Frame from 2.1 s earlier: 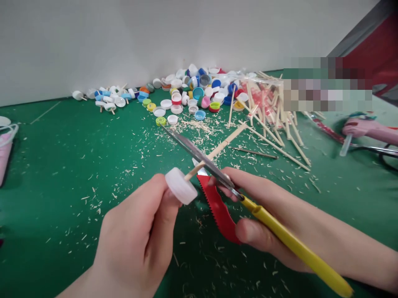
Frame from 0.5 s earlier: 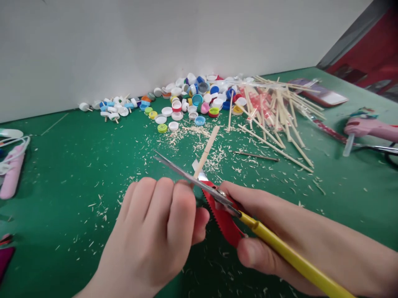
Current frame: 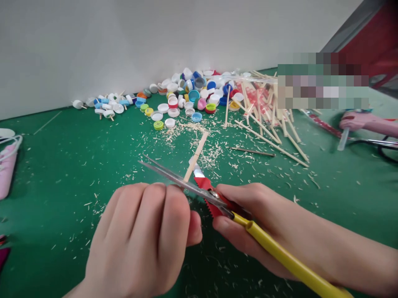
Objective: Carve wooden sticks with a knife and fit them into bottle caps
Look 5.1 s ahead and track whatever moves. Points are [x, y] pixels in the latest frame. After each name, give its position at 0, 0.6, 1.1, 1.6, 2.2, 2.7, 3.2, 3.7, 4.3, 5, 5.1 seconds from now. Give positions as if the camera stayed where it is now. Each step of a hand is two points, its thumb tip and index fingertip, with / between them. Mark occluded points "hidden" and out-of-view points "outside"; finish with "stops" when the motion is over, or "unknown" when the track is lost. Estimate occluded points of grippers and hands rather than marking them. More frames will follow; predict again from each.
white bottle cap with wooden stick: [186, 180] [178, 226] [178, 217] [170, 209] [162, 200] [183, 191] [183, 196] [180, 194] [149, 168] [178, 184] [178, 183]
red and yellow scissors: [227, 212] [232, 219] [227, 212] [232, 218] [221, 208] [236, 196] [237, 198] [229, 197] [233, 166] [237, 138] [237, 138]
short wooden stick piece: [199, 150] [209, 160] [198, 158] [198, 156] [197, 154] [206, 150] [208, 146] [200, 142] [159, 129] [206, 187] [205, 187]
left hand: [196, 219]/[179, 194] [158, 202]/[189, 212] [157, 189]/[177, 213] unknown
right hand: [206, 222]/[226, 226] [208, 248]/[222, 232] [207, 240]/[228, 233] [220, 266]/[212, 234] [203, 230]/[229, 228] [222, 229]/[243, 225] [229, 231]/[240, 225] [213, 226]/[235, 217] unknown

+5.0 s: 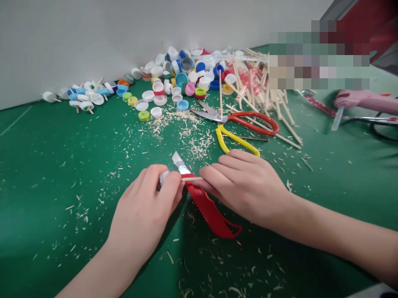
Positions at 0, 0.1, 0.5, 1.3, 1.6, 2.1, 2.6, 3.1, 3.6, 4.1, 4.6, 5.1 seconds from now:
white bottle cap with wooden stick: [165, 178] [165, 177] [169, 184] [170, 188] [170, 189] [171, 191] [172, 192] [172, 193] [173, 192] [177, 193] [189, 200] [191, 204]
short wooden stick piece: [197, 179] [196, 179] [207, 147] [202, 165] stops
left hand: [174, 182]/[174, 183] [177, 181]/[174, 185] [177, 179]/[173, 178] [179, 182]/[175, 178] [180, 184]/[175, 179] [182, 185]/[177, 180] [181, 186]/[176, 180] [182, 186]/[176, 182] [183, 186]/[177, 182] [193, 194]/[172, 191] [199, 207]/[191, 195] [209, 216]/[193, 197]
right hand: [196, 179]/[210, 183] [196, 180]/[211, 185] [212, 153]/[213, 154] [223, 140]/[199, 161] [226, 144]/[195, 152] [218, 141]/[247, 165] [214, 157]/[203, 168] [219, 138]/[217, 156] [228, 159]/[199, 144] [213, 197]/[192, 155] [198, 206]/[198, 210] [204, 201]/[201, 206]

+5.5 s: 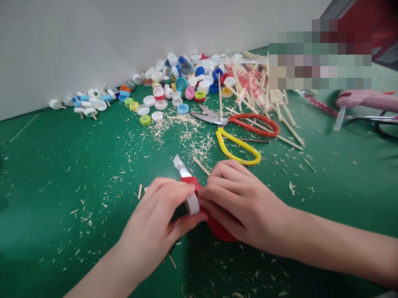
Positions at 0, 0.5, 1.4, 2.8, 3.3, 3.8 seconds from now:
white bottle cap with wooden stick: [193, 203] [188, 204] [150, 168] hidden hidden [270, 162]
pink hot glue gun: [362, 99] [362, 99] [362, 99] [362, 99] [362, 99] outside
left hand: [199, 209]/[197, 193] [196, 212]/[195, 199] [96, 144]/[103, 137] unknown
right hand: [202, 201]/[203, 206] [204, 206]/[203, 208] [128, 142]/[181, 139] outside outside [383, 112]/[392, 100]

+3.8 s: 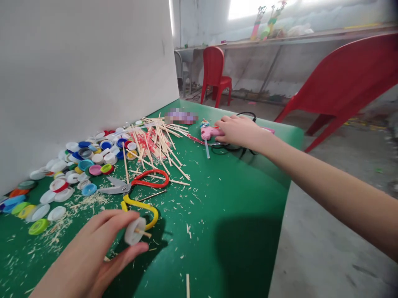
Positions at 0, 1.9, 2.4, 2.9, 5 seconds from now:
white bottle cap with wooden stick: [135, 231] [181, 195] stops
pink hot glue gun: [213, 132] [248, 163] [247, 185] [232, 187] [236, 183]
left hand: [141, 244]/[138, 218] [184, 201]/[182, 191] [186, 201]/[184, 189] [186, 203]/[183, 190] [184, 204]/[180, 194]
right hand: [217, 138]/[218, 130] [242, 178]/[233, 169] [235, 195]/[253, 195] [224, 197]/[244, 197] [228, 200]/[210, 193]

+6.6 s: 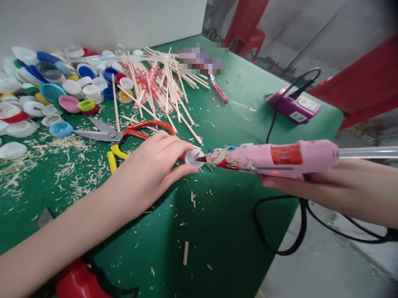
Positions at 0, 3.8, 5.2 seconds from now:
pink hot glue gun: [269, 158] hidden [271, 111]

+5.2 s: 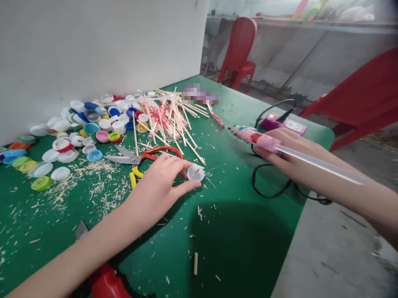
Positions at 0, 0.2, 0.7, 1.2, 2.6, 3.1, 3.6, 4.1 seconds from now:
white bottle cap with wooden stick: [195, 174] [191, 170] [148, 172] [121, 196] [123, 210] [117, 208] [105, 205] [34, 196]
pink hot glue gun: [256, 138] [256, 130] [245, 133] stops
left hand: [200, 181]/[194, 172] [195, 178]/[189, 169] [154, 180]/[146, 169] [126, 207]/[122, 193] [124, 220]/[122, 204] [119, 219]/[117, 202] [108, 214]/[106, 202] [43, 195]/[31, 197]
right hand: [259, 140]/[263, 149] [259, 136]/[262, 139] [245, 147]/[250, 133] [135, 206]/[136, 191] [144, 210]/[146, 209] [146, 208]/[146, 209] [147, 205]/[149, 206] [151, 206]/[152, 209]

